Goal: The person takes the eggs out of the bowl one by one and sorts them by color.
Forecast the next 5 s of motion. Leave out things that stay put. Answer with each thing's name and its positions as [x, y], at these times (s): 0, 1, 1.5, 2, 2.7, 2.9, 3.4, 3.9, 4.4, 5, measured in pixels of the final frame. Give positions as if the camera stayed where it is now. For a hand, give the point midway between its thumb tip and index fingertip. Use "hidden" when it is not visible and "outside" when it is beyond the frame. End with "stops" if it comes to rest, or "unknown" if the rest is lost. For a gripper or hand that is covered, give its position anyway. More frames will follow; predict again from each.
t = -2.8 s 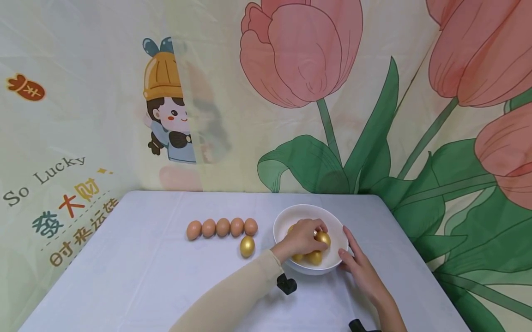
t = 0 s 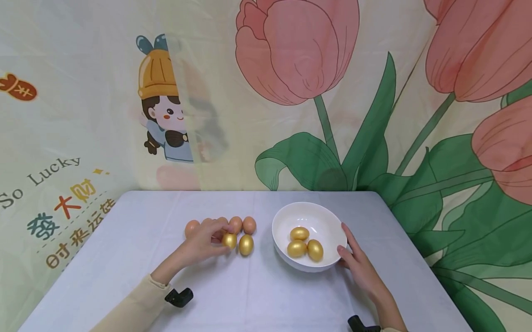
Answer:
left hand: [229, 243] [232, 244] [232, 243] [232, 243] [238, 228] [249, 224] [268, 218] [290, 223] [311, 236] [315, 241]

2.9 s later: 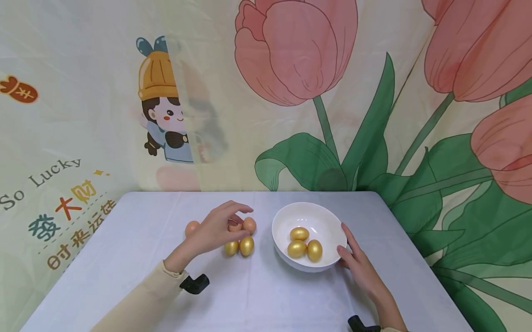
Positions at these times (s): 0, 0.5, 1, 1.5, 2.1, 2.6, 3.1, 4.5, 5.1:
golden egg: [314, 251] [314, 251] [314, 251] [314, 251] [314, 251] [314, 251] [315, 249] [320, 240] [321, 235]
left hand: [248, 224] [267, 218] [290, 223] [311, 236] [314, 241] [317, 246] [318, 250] [322, 240] [323, 237]

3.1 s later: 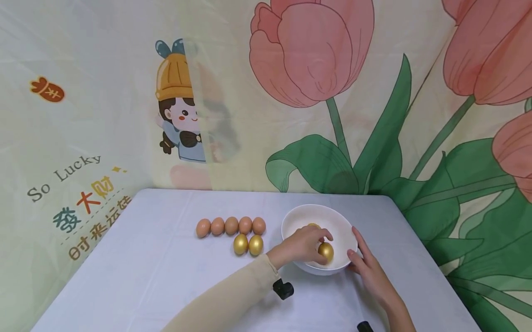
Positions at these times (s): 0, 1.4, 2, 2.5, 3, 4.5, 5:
golden egg: [325, 252] [330, 243] [332, 237] [331, 234] [328, 228] [243, 226] [227, 234]
left hand: [328, 253] [332, 243] [333, 240] [332, 236] [328, 230] [242, 228] [225, 236]

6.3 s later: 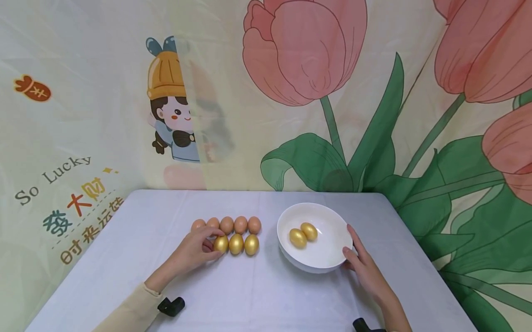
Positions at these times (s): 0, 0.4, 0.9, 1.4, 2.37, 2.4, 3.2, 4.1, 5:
golden egg: [308, 231] [308, 231] [308, 231] [308, 231] [308, 231] [308, 231] [308, 231] [312, 234] [323, 240]
left hand: [220, 246] [220, 245] [220, 245] [215, 240] [259, 213] [261, 213] [306, 219] [314, 227] [324, 242]

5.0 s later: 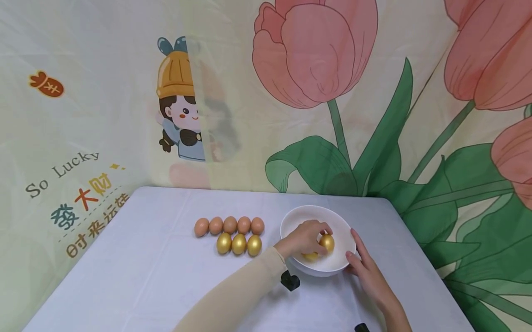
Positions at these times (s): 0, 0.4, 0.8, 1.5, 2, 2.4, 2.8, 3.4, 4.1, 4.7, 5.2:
golden egg: [327, 243] [327, 244] [327, 236] [302, 219] [274, 217] [250, 219] [221, 225] [208, 238] [210, 243] stops
left hand: [328, 245] [328, 246] [328, 237] [303, 220] [274, 219] [249, 222] [221, 227] [206, 241] [209, 243] [207, 241] [209, 228]

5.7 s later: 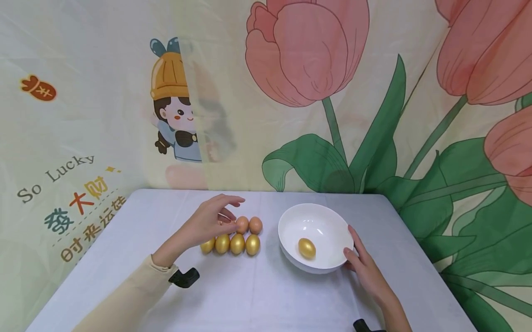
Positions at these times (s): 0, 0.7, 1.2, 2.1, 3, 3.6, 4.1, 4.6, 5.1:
golden egg: [307, 249] [307, 249] [307, 249] [314, 246] [324, 246] [317, 230] [288, 218] [256, 212] [219, 217]
left hand: [241, 216] [289, 219] [308, 228] [317, 241] [326, 249] [319, 232] [289, 221] [257, 215] [219, 221]

